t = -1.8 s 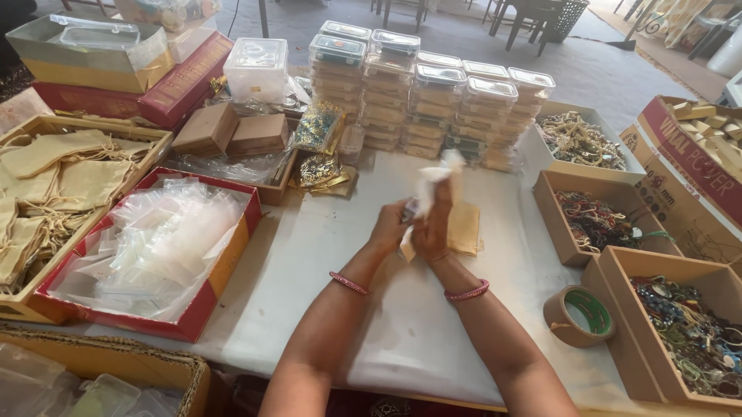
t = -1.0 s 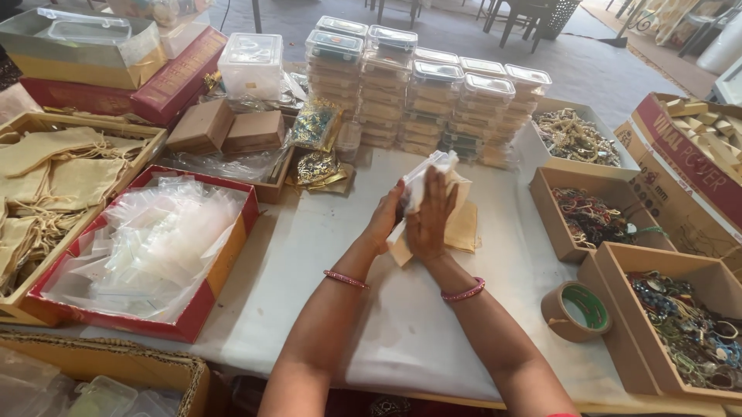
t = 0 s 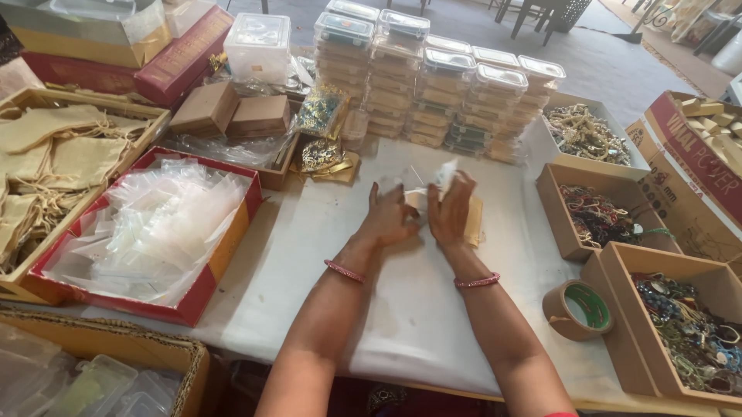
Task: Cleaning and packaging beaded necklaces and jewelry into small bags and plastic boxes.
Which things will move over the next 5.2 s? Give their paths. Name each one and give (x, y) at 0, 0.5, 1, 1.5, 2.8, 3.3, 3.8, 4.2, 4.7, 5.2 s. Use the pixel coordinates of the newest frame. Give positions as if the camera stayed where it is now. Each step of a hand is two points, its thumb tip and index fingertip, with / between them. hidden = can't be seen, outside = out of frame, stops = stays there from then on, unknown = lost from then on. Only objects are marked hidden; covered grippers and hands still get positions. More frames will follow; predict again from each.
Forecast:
small clear plastic box with red sticker: (409, 195) (391, 195) (393, 196) (394, 201) (388, 190) (393, 194) stops
white wiping cloth: (442, 183) (409, 208) (440, 218) (416, 185) (507, 206) stops
beige fabric pouch: (472, 220) (472, 220) (472, 220) (472, 220) (451, 203) (432, 203) (377, 164) (364, 159) (402, 203) (402, 198)
left hand: (413, 221)/(416, 213) (383, 182)/(370, 181) (386, 180)/(391, 187) (385, 174)/(398, 173) (399, 217)/(401, 210) (419, 209)/(413, 173) (355, 161)/(351, 154) (340, 160)/(335, 154) (386, 179)/(384, 175) (393, 179)/(385, 177)
right hand: (439, 182)/(450, 174) (389, 220)/(385, 209) (392, 212)/(405, 218) (409, 187)/(427, 170) (423, 221)/(441, 215) (440, 187)/(436, 182) (433, 176)/(428, 161) (390, 216)/(395, 210) (417, 185)/(415, 181) (419, 184)/(424, 179)

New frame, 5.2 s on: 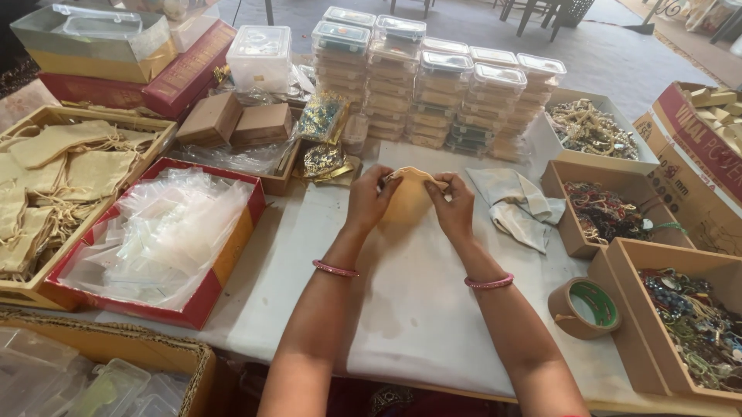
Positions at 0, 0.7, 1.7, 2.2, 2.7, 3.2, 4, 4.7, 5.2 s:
small clear plastic box with red sticker: (396, 191) (396, 191) (396, 191) (396, 191) (396, 191) (396, 191) (404, 193) (405, 198) (407, 204)
beige fabric pouch: (409, 197) (396, 236) (397, 234) (403, 240) (411, 240) (418, 235) (401, 205) (403, 212) (409, 209)
left hand: (401, 179)/(394, 177) (382, 250)/(386, 243) (384, 243)/(383, 239) (392, 277)/(392, 262) (396, 235)/(402, 216) (399, 206)/(390, 179) (391, 226)/(391, 218) (396, 232)/(396, 216) (394, 224)/(398, 221)
right hand: (428, 183)/(433, 178) (423, 271)/(419, 248) (417, 273)/(405, 250) (419, 259)/(412, 259) (418, 228)/(412, 223) (417, 231)/(418, 220) (414, 214)/(412, 208) (417, 224)/(415, 210) (477, 172)/(442, 174)

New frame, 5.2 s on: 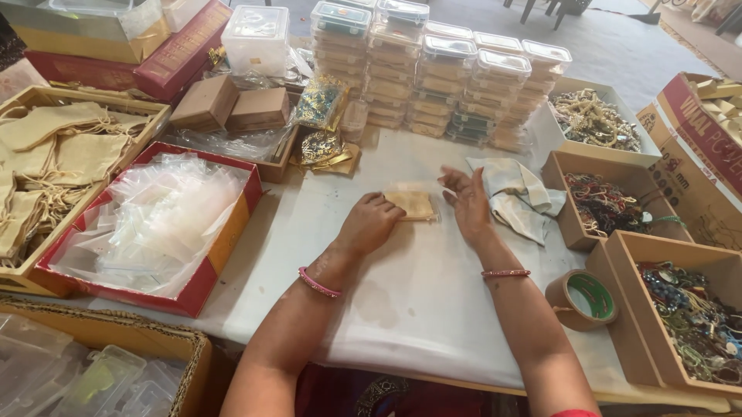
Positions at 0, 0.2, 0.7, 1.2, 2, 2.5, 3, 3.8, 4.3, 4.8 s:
small clear plastic box with red sticker: (412, 203) (416, 205) (411, 211) (403, 206) (393, 136) (387, 136) stops
white wiping cloth: (518, 197) (518, 197) (518, 197) (518, 197) (518, 197) (518, 197) (518, 197) (518, 197) (505, 192) (423, 190)
beige fabric pouch: (412, 205) (417, 209) (411, 215) (402, 209) (391, 139) stops
black beaded bracelet: hidden hidden hidden hidden hidden hidden hidden (552, 139) (426, 207) (415, 207)
left hand: (395, 220)/(400, 216) (407, 220)/(410, 201) (398, 237)/(401, 207) (399, 224)/(401, 191) (414, 216)/(395, 184) (412, 221)/(398, 192) (399, 222)/(388, 191) (401, 217)/(389, 189) (412, 224)/(417, 200) (400, 208)/(393, 206)
right hand: (481, 167)/(445, 169) (455, 181)/(437, 195) (427, 215)/(431, 209) (416, 223)/(415, 202) (393, 159)/(399, 136) (460, 174)/(465, 149) (631, 212)/(635, 204) (584, 112)/(578, 121) (481, 191)/(500, 175) (409, 206)/(409, 190)

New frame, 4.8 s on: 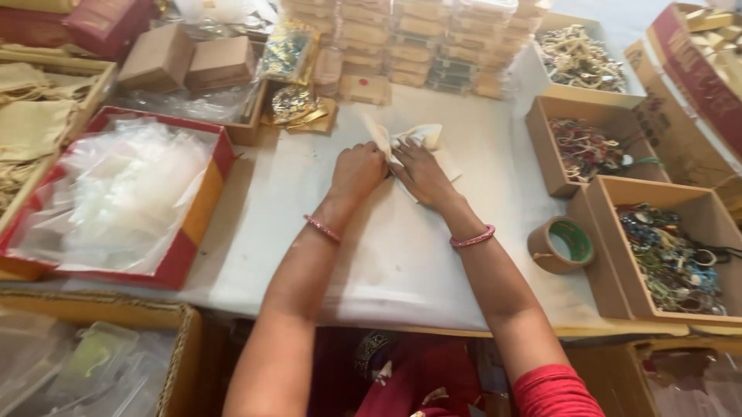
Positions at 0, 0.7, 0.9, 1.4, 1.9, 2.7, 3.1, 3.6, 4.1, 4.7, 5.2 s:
white wiping cloth: (412, 145) (415, 140) (431, 143) (421, 140) (416, 127) (396, 132) (429, 138) (411, 144) (433, 121) (447, 141) (413, 161)
black beaded bracelet: (404, 163) (388, 163) (398, 162) (391, 169) (399, 161) (394, 164) (403, 159) (405, 158) (407, 158) (396, 156) (388, 153)
left hand: (387, 165)/(379, 164) (383, 154)/(375, 139) (381, 156)/(375, 145) (386, 158)/(378, 151) (386, 155)/(377, 146) (392, 160)/(380, 156) (388, 159)/(379, 156) (387, 162)/(373, 149) (382, 161)/(387, 159) (369, 152)/(366, 150) (369, 153)/(376, 141)
right hand: (397, 163)/(396, 145) (413, 154)/(405, 134) (424, 159)/(419, 153) (398, 161)/(394, 142) (421, 149)/(420, 129) (410, 150)/(407, 130) (427, 147)/(431, 134) (400, 163)/(394, 149) (440, 141)/(437, 127) (455, 145)/(452, 137) (422, 165)/(417, 166)

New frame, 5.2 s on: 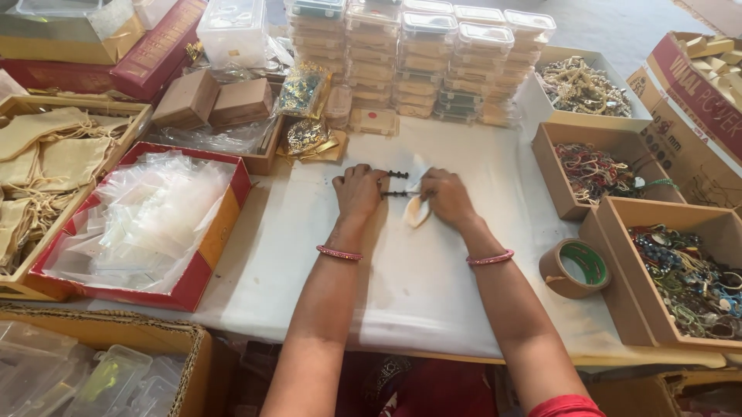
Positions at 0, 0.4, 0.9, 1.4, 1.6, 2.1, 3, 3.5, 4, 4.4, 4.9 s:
white wiping cloth: (419, 191) (417, 147) (425, 164) (410, 165) (455, 163) (427, 166) (433, 166) (425, 158) (431, 161) (409, 172) (399, 192)
black beaded bracelet: (397, 184) (406, 183) (403, 185) (397, 187) (431, 179) (414, 184) (426, 189) (411, 187) (410, 194) (401, 195) (382, 186)
left hand: (378, 185)/(385, 174) (388, 188)/(381, 173) (385, 189)/(383, 175) (393, 195)/(383, 181) (392, 198)/(386, 191) (406, 200)/(402, 189) (424, 207)/(419, 192) (397, 195)/(397, 190) (397, 197)/(389, 191) (383, 193)/(373, 185) (376, 189)/(371, 182)
right hand: (428, 195)/(424, 196) (433, 177)/(426, 155) (426, 179)/(430, 171) (410, 186)/(407, 176) (450, 176)/(452, 168) (430, 181)/(431, 173) (434, 183)/(433, 176) (430, 175)/(431, 165) (438, 175)/(440, 168) (419, 187)/(414, 180) (410, 201)/(404, 199)

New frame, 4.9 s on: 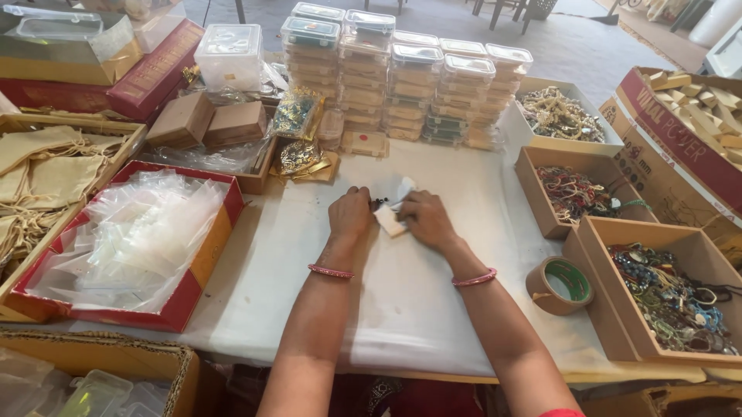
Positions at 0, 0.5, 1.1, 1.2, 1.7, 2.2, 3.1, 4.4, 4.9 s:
white wiping cloth: (395, 210) (391, 191) (404, 179) (389, 193) (409, 179) (413, 188) (385, 192) (387, 205) (398, 198)
black beaded bracelet: (378, 204) (380, 214) (398, 212) (397, 211) (395, 210) (396, 212) (378, 214) hidden (392, 220)
right hand: (406, 218)/(400, 216) (399, 212)/(389, 195) (422, 200)/(417, 187) (404, 210)/(392, 198) (428, 197)/(419, 185) (421, 209)/(414, 197) (401, 211)/(387, 200) (401, 215)/(393, 213) (415, 211)/(406, 205)

